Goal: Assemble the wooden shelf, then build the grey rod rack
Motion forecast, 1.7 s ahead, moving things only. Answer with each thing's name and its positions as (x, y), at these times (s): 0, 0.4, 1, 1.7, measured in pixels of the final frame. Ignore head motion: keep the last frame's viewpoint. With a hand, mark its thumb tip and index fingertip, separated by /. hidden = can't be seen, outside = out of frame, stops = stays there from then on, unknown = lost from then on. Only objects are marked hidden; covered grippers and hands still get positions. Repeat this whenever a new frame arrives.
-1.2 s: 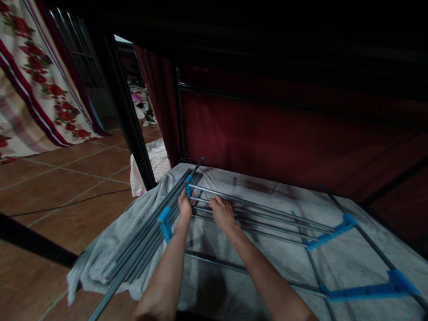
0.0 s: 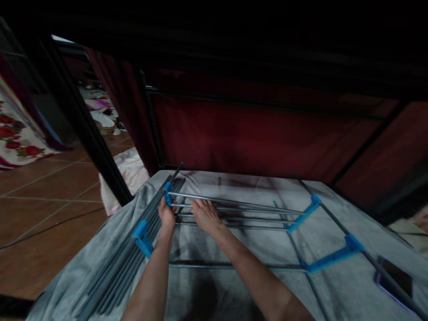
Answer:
grey rod rack with blue connectors: (233, 235) (234, 235) (240, 228) (245, 229)
left hand: (164, 196)/(171, 202) (165, 208)/(165, 200) (259, 207)/(260, 204) (260, 199)/(259, 195)
right hand: (193, 211)/(189, 205) (247, 230)/(240, 220) (303, 216)/(312, 206) (307, 207)/(310, 198)

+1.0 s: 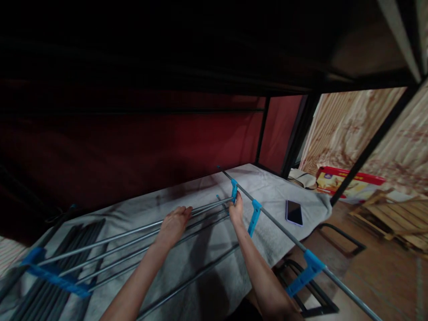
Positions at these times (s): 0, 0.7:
left hand: (190, 216)/(192, 212) (188, 207)/(189, 204)

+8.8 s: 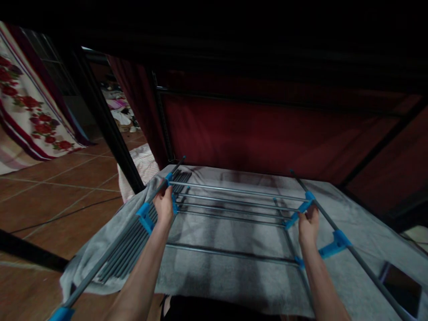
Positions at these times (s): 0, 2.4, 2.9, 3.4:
left hand: (171, 187)/(166, 181) (181, 202)/(182, 207) (182, 202)/(183, 206) (186, 212)/(182, 205)
right hand: (299, 213)/(309, 203) (295, 224)/(298, 217) (294, 227)/(296, 219) (287, 239)/(294, 227)

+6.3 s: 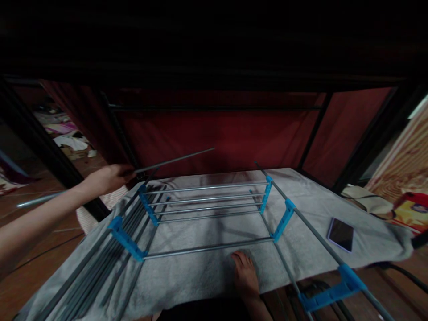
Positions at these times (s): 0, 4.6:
right hand: (239, 267)/(230, 257) (292, 221)/(289, 213)

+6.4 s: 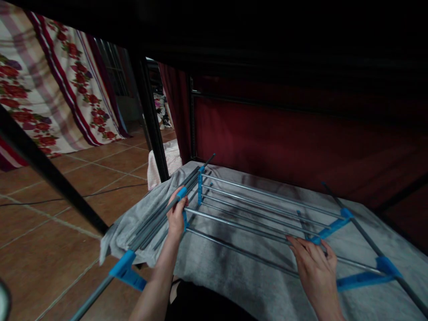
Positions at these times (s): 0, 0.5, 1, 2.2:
left hand: (184, 198)/(183, 190) (187, 190)/(186, 187) (183, 192)/(187, 186) (183, 202)/(187, 205)
right hand: (295, 252)/(287, 238) (239, 235)/(230, 221) (202, 215)/(191, 204) (201, 209)/(194, 202)

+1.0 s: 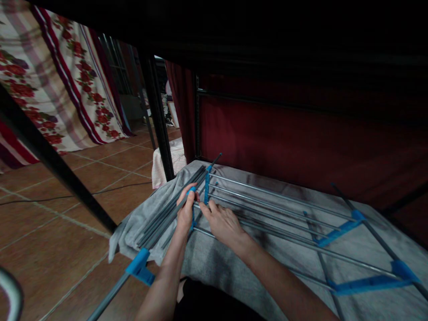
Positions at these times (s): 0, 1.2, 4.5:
left hand: (192, 192)/(196, 186) (191, 202)/(195, 204) (199, 189)/(197, 187)
right hand: (211, 215)/(200, 204) (210, 209)/(203, 202) (373, 296)/(394, 293)

